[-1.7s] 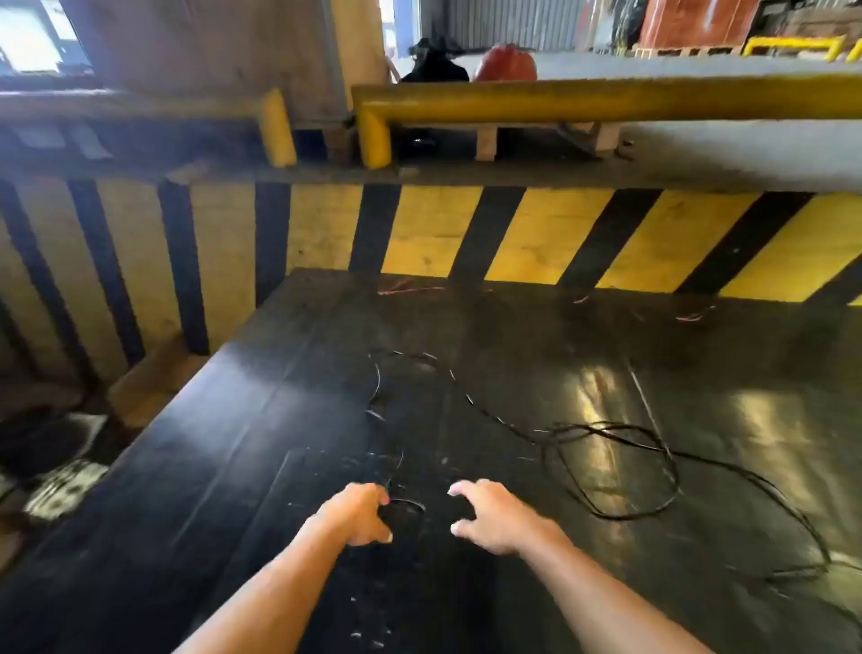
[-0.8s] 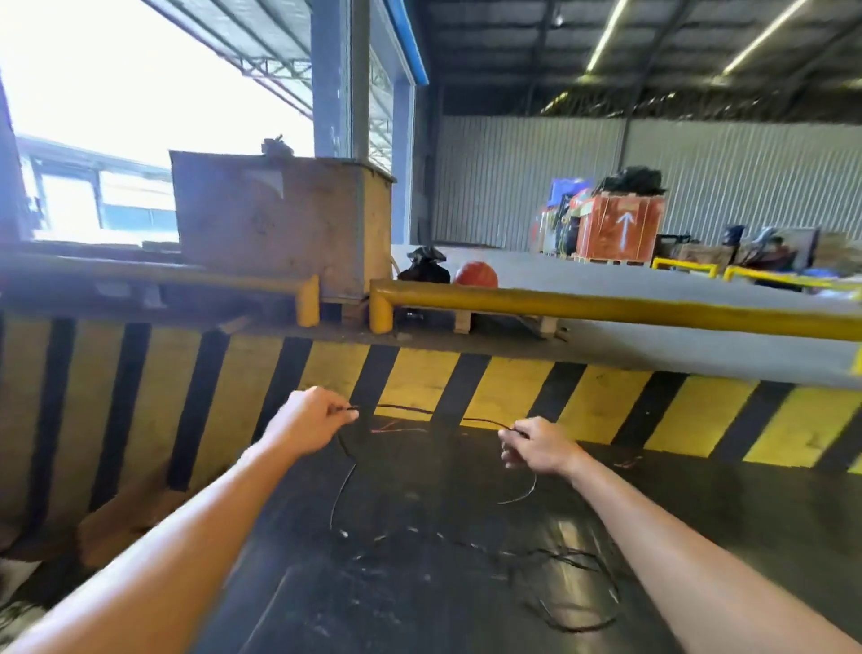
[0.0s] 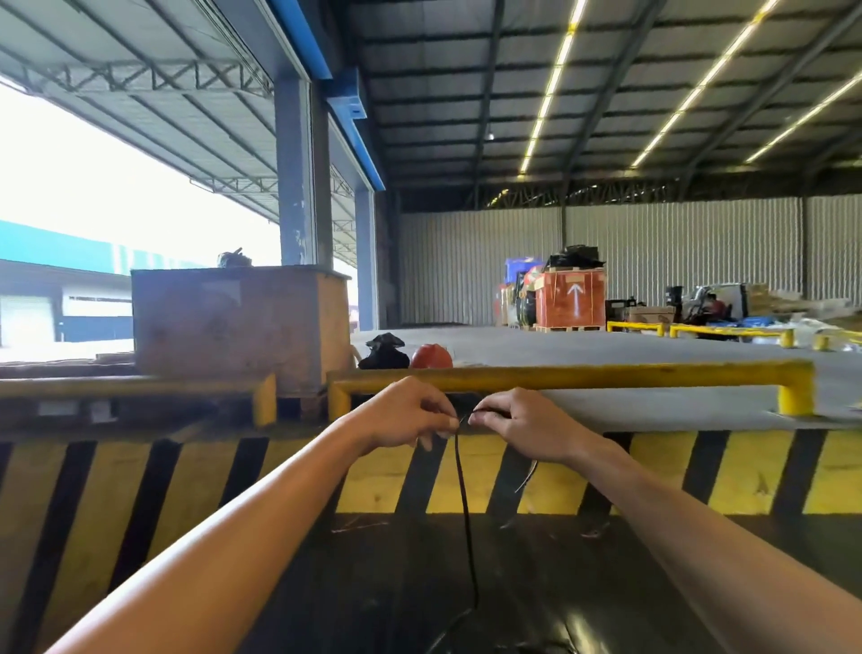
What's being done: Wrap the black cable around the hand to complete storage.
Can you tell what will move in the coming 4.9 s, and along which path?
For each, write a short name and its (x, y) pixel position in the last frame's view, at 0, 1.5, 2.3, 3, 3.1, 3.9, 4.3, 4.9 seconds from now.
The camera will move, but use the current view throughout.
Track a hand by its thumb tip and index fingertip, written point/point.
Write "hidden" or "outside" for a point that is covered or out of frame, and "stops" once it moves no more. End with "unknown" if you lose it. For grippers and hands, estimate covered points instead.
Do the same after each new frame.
black cable: (473, 580) (516, 563) (538, 546) (587, 552) (588, 544) (483, 428) (453, 341) (480, 392)
left hand: (457, 420)/(458, 425) (462, 365)/(498, 356) (430, 455)/(464, 474) (401, 455)/(417, 472) (426, 456)/(452, 482) (470, 444)/(487, 475) (455, 275)/(484, 269) (510, 329)/(564, 342)
right hand: (470, 413)/(462, 421) (480, 417)/(469, 426) (483, 401)/(480, 409) (475, 432)/(474, 440) (482, 407)/(482, 415) (532, 388)/(540, 408) (464, 464)/(463, 490) (524, 392)/(522, 420)

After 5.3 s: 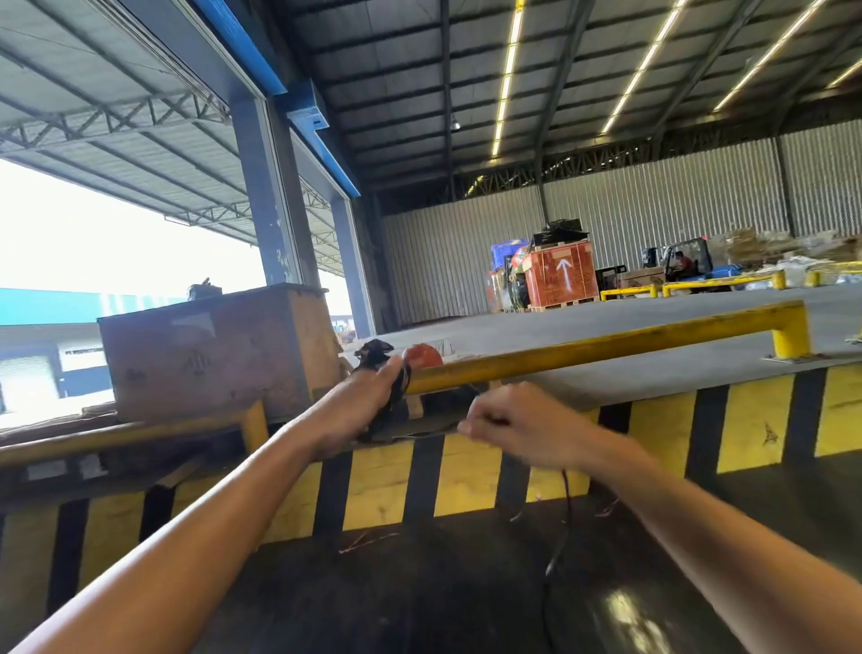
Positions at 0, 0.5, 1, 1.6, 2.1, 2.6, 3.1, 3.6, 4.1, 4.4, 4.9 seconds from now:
black cable: (393, 391) (432, 386) (364, 501) (393, 383) (389, 518) (412, 381) (434, 519) (391, 423) (408, 376) (368, 395) (420, 424)
left hand: (406, 352)/(421, 384) (434, 321)/(489, 335) (402, 445)/(405, 482) (366, 333)/(406, 325) (428, 460)/(430, 503) (397, 337)/(434, 335) (454, 448)/(499, 476) (401, 382)/(407, 396) (385, 312)/(444, 311) (367, 344)/(393, 367) (422, 355)/(483, 371)
right hand: (456, 422)/(466, 439) (469, 399)/(466, 428) (477, 413)/(499, 428) (426, 466)/(443, 482) (475, 410)/(481, 420) (416, 520)/(426, 530) (473, 413)/(498, 428) (431, 475)/(454, 492) (430, 459)/(431, 467) (441, 486)/(460, 500) (465, 433)/(470, 461)

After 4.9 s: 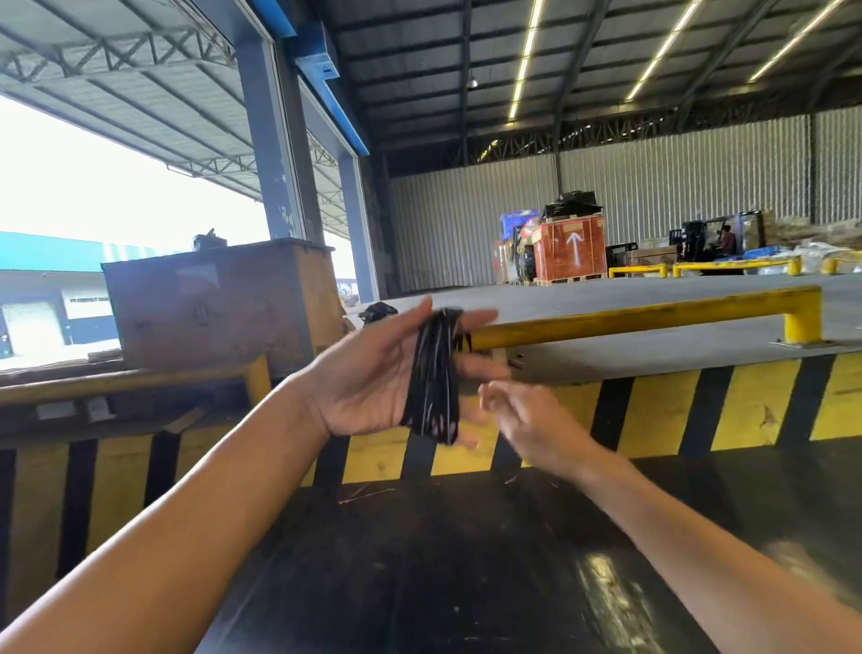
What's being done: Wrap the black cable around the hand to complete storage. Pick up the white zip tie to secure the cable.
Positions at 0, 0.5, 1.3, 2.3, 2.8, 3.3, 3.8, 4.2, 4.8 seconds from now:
black cable: (434, 378) (450, 427) (463, 452) (457, 551) outside outside outside outside outside
black strap tie with white tab: hidden hidden hidden outside outside outside outside outside (394, 616)
left hand: (443, 304)/(504, 325) (477, 376)/(487, 422) (460, 349)/(457, 444) (409, 475)/(436, 493) outside/(463, 653) (464, 633)/outside outside outside (432, 607)/(443, 617)
right hand: (477, 391)/(480, 418) (436, 434)/(439, 439) (492, 391)/(449, 409) (480, 521)/(458, 537) (502, 636)/outside outside outside outside (430, 585)/(425, 581)

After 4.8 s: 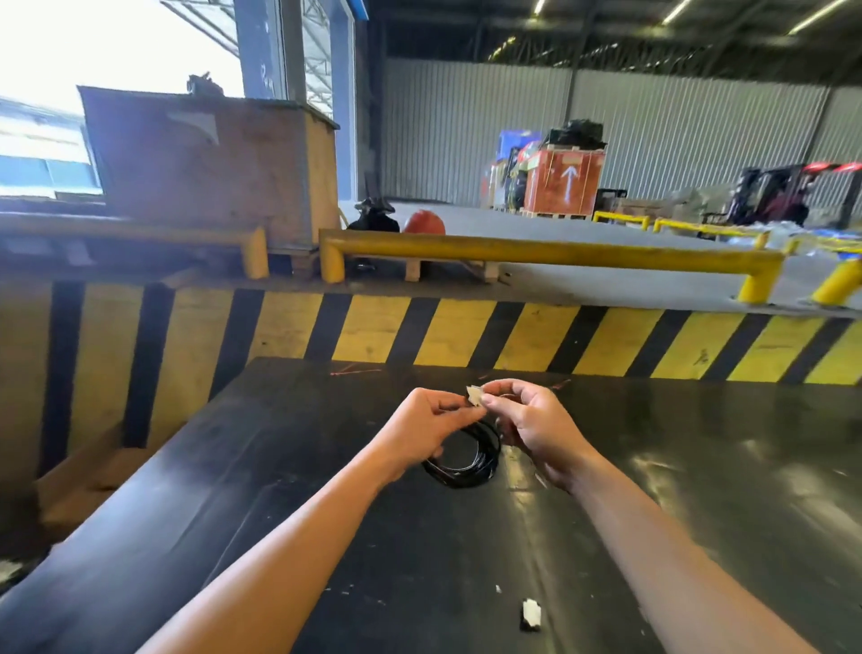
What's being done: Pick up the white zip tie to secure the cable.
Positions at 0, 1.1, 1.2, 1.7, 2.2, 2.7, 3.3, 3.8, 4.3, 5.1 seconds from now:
black cable: (462, 452) (472, 417) (464, 419) (470, 426) (483, 433) (496, 428) (517, 418) (514, 422) (517, 409) (541, 387)
black strap tie with white tab: (475, 396) (490, 371) (488, 373) (493, 382) (503, 381) (519, 370) (545, 357) (546, 373) (548, 353) (558, 326)
left hand: (483, 408)/(491, 415) (495, 386)/(499, 387) (490, 373)/(493, 385) (495, 363)/(495, 385) (505, 372)/(505, 389) (513, 363)/(515, 383) (547, 352)/(546, 388) (531, 369)/(509, 396) (534, 350)/(525, 380) (548, 330)/(548, 353)
right hand: (480, 396)/(474, 395) (503, 367)/(490, 376) (504, 369)/(491, 376) (506, 391)/(490, 376) (508, 395)/(493, 376) (524, 376)/(507, 367) (540, 367)/(531, 370) (532, 376)/(534, 385) (537, 355)/(537, 365) (550, 330)/(546, 339)

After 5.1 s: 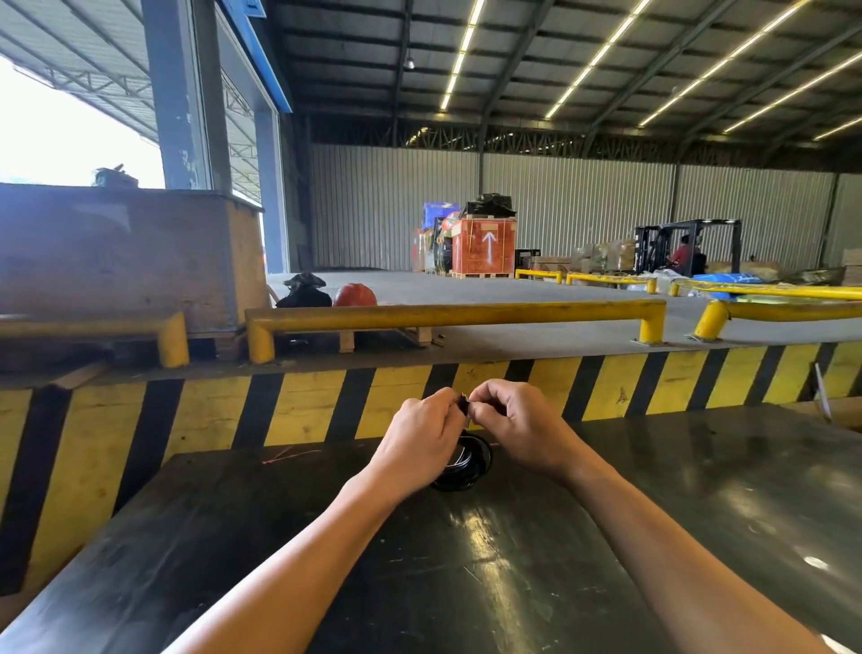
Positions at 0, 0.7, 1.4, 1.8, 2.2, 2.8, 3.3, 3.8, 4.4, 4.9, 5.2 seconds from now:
black cable: (462, 460) (469, 459) (478, 461) (481, 466) (473, 478) (485, 480) (476, 482) (475, 472) (476, 465) (475, 466) (483, 461)
black strap tie with white tab: (463, 405) (469, 395) (476, 407) (484, 403) (502, 389) (500, 402) (486, 413) (477, 418) (481, 413) (477, 417) (486, 411)
left hand: (463, 403)/(465, 426) (462, 390)/(467, 421) (471, 389)/(475, 423) (472, 395)/(469, 433) (468, 403)/(467, 440) (464, 398)/(485, 404) (461, 403)/(477, 420) (446, 396)/(467, 404) (449, 388)/(468, 394) (454, 384)/(467, 410) (473, 416)/(465, 408)
right hand: (464, 404)/(460, 413) (464, 404)/(468, 410) (472, 402)/(469, 408) (490, 389)/(484, 405) (520, 373)/(520, 372) (482, 404)/(483, 398) (482, 395)/(468, 413) (455, 435)/(451, 423) (455, 437)/(459, 408) (464, 422)/(466, 423) (480, 406)/(473, 413)

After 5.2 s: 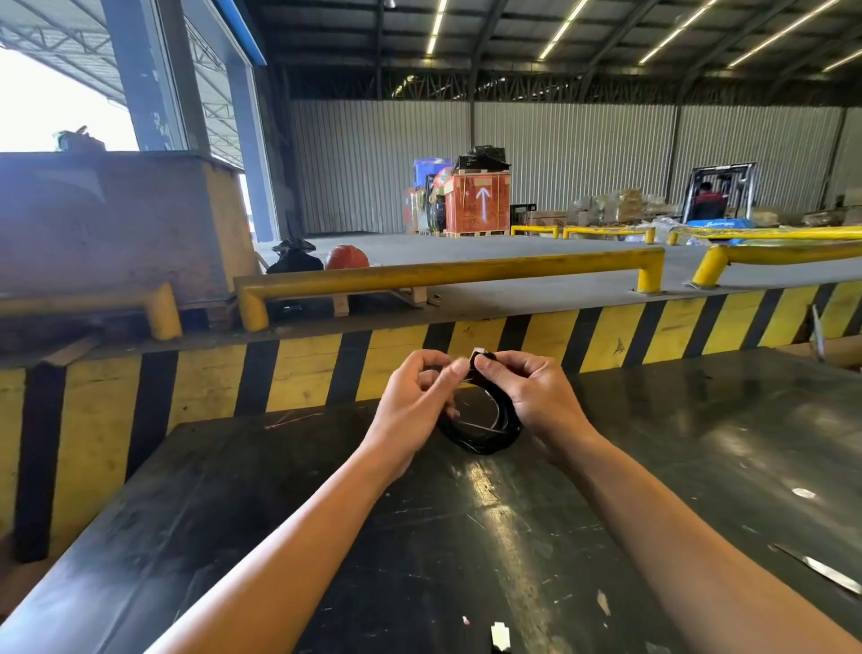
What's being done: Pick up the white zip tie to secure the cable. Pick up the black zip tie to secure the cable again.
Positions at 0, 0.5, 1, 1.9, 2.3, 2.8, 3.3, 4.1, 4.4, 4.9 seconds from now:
black cable: (480, 411) (444, 507) (410, 649) (487, 417) (474, 397) (481, 388) (473, 382) (487, 354) (498, 375) (496, 380)
black strap tie with white tab: (481, 361) (462, 476) hidden hidden hidden (507, 369) (510, 376) (517, 371) (518, 405) (502, 419)
black strap tie with white tab: (500, 636) (500, 636) (505, 625) (546, 356) (545, 339) (569, 314) (566, 301) (566, 315) (565, 315) (555, 327)
left hand: (467, 367)/(459, 360) (433, 489)/(422, 463) (414, 613)/(419, 592) (500, 384)/(508, 388) (487, 364)/(498, 374) (493, 354)/(497, 366) (478, 319)/(494, 333) (481, 349)/(483, 349) (490, 363)/(491, 366) (487, 364)/(491, 346)
right hand: (474, 357)/(467, 365) (490, 480)/(485, 496) (501, 627)/(515, 636) (498, 370)/(496, 372) (497, 362)/(489, 363) (517, 340)/(524, 322) (506, 329)/(490, 332) (516, 341)/(508, 343) (519, 336)/(522, 334) (505, 358)/(497, 361)

